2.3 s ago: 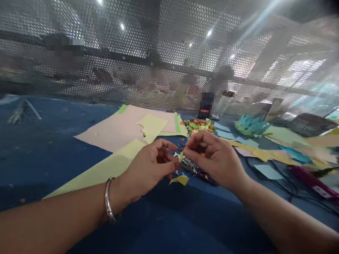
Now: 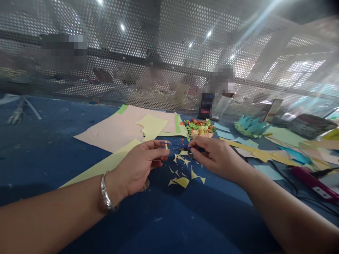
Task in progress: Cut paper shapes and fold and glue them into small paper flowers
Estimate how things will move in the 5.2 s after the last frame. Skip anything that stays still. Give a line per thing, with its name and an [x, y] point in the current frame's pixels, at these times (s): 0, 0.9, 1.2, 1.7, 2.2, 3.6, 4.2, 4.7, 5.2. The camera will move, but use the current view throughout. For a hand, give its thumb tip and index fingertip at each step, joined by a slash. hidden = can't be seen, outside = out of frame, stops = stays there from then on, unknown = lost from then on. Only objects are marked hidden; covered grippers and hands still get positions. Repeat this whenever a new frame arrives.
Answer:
small narrow yellow paper strip: [166, 147] [168, 158] [169, 159] [168, 157] [169, 160] [169, 160] [168, 159] [166, 147] [173, 151]
blue quilling tool: hidden hidden hidden hidden [183, 149] [184, 150] [183, 152] [194, 134] [195, 143]
left hand: [173, 150]/[170, 147] [171, 143]/[172, 155] [172, 146]/[171, 158] [174, 151]/[173, 150] [175, 152]/[170, 134] [175, 153]/[176, 150] [174, 152]/[173, 152] [169, 141]/[169, 140] [176, 149]/[174, 146]
right hand: [194, 151]/[190, 152] [194, 154]/[190, 157] [195, 153]/[190, 156] [194, 156]/[190, 157] [191, 157]/[190, 161] [192, 156]/[189, 159] [190, 156]/[188, 159] [189, 146]/[194, 155] [191, 136]/[190, 151]

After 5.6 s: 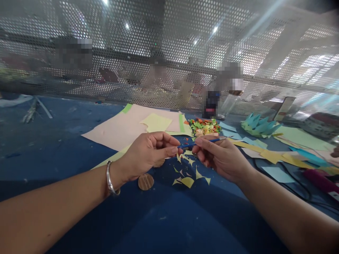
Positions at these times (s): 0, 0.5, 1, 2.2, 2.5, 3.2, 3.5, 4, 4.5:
small narrow yellow paper strip: [178, 153] [177, 153] [176, 154] [177, 156] [177, 156] [176, 156] [176, 154] [174, 151] [172, 146]
left hand: [182, 150]/[179, 145] [180, 149]/[178, 144] [179, 147]/[177, 145] [179, 154]/[176, 150] [179, 158]/[175, 152] [178, 158]/[173, 151] [179, 157]/[173, 150] [176, 150]/[173, 146] [174, 148]/[174, 136]
right hand: [194, 138]/[195, 151] [194, 140]/[193, 152] [193, 141]/[192, 151] [191, 147]/[192, 156] [190, 148]/[192, 157] [190, 149]/[192, 158] [190, 148]/[191, 156] [195, 142]/[196, 151] [198, 138]/[197, 148]

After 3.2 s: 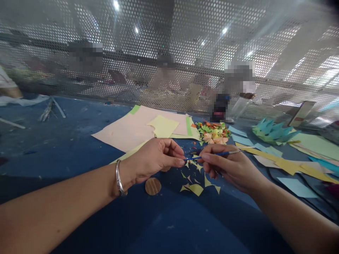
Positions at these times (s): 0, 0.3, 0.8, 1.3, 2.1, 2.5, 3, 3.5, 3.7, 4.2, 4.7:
small narrow yellow paper strip: [186, 161] [187, 159] [184, 155] [182, 150] [182, 149] [177, 144] [178, 148] [184, 155] [186, 158] [187, 164] [189, 166]
blue quilling tool: [212, 155] [214, 155] [216, 151] [218, 149] [224, 148] [224, 148] [222, 159] [209, 191] stops
left hand: [188, 164]/[183, 156] [190, 163]/[183, 155] [186, 155]/[183, 150] [184, 153]/[184, 140] [184, 149]/[179, 133] [182, 146]/[177, 132] [183, 150]/[176, 133] [188, 157]/[180, 140] [191, 161]/[184, 144] [189, 166]/[186, 144] [189, 168]/[191, 145]
right hand: [201, 155]/[203, 164] [202, 154]/[202, 162] [207, 147]/[207, 157] [210, 144]/[208, 154] [212, 143]/[209, 154] [212, 142]/[210, 153] [207, 157]/[209, 163] [205, 160]/[202, 163] [200, 161]/[196, 164] [192, 165]/[190, 168] [193, 167]/[191, 170]

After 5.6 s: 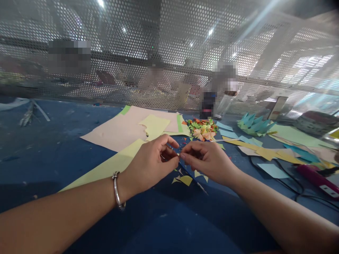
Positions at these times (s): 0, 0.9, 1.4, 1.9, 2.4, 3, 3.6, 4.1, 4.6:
small narrow yellow paper strip: [179, 155] [178, 155] [178, 157] [178, 154] [177, 157] [173, 164] [174, 166] stops
fan-shaped yellow paper piece: [186, 180] [186, 180] [186, 180] [186, 180] [186, 180] [185, 180] [183, 153] [180, 146] [180, 147]
left hand: [181, 159]/[179, 150] [181, 159]/[179, 154] [182, 161]/[180, 157] [183, 158]/[176, 152] [184, 162]/[178, 156] [173, 164]/[172, 160] [183, 151]/[180, 153] [181, 148]/[178, 145] [182, 149]/[178, 136]
right hand: [181, 157]/[183, 161] [182, 154]/[183, 162] [183, 155]/[182, 162] [183, 155]/[181, 159] [182, 160]/[179, 159] [186, 182]/[195, 185] [186, 157]/[189, 163] [187, 153]/[185, 152] [188, 153]/[185, 151]

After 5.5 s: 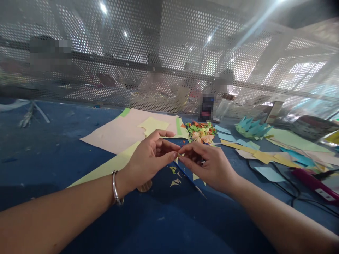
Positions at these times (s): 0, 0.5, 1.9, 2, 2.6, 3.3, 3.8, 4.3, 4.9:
fan-shaped yellow paper piece: [178, 155] [178, 156] [180, 157] [179, 157] [176, 154] [167, 135] [161, 176] stops
left hand: [181, 153]/[175, 136] [183, 154]/[176, 137] [181, 160]/[180, 147] [181, 161]/[181, 150] [179, 155]/[173, 155] [170, 140]/[169, 134] [161, 165]/[165, 162] unknown
right hand: [181, 158]/[180, 156] [183, 158]/[180, 158] [185, 159]/[180, 159] [185, 159]/[180, 160] [181, 161]/[180, 159] [192, 147]/[192, 149] [192, 153]/[193, 157] [189, 175]/[195, 178] [199, 180]/[203, 182]

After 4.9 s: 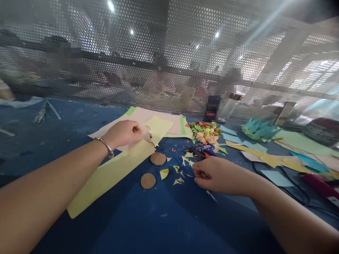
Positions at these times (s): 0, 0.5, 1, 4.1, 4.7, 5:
yellow paper sheet with scalloped cut edge: [158, 128] [157, 127] [159, 124] hidden [116, 124] [116, 124]
pink paper sheet with cutouts: [173, 123] [173, 123] [173, 123] [153, 113] [175, 101] [167, 103]
left hand: [145, 134]/[141, 137] [156, 142]/[149, 142] [153, 126]/[150, 125] unknown
right hand: [201, 179]/[206, 182] [201, 178]/[205, 183] [200, 178]/[206, 182] [158, 117]/[160, 116] [189, 109]/[193, 112] [181, 111]/[187, 115]

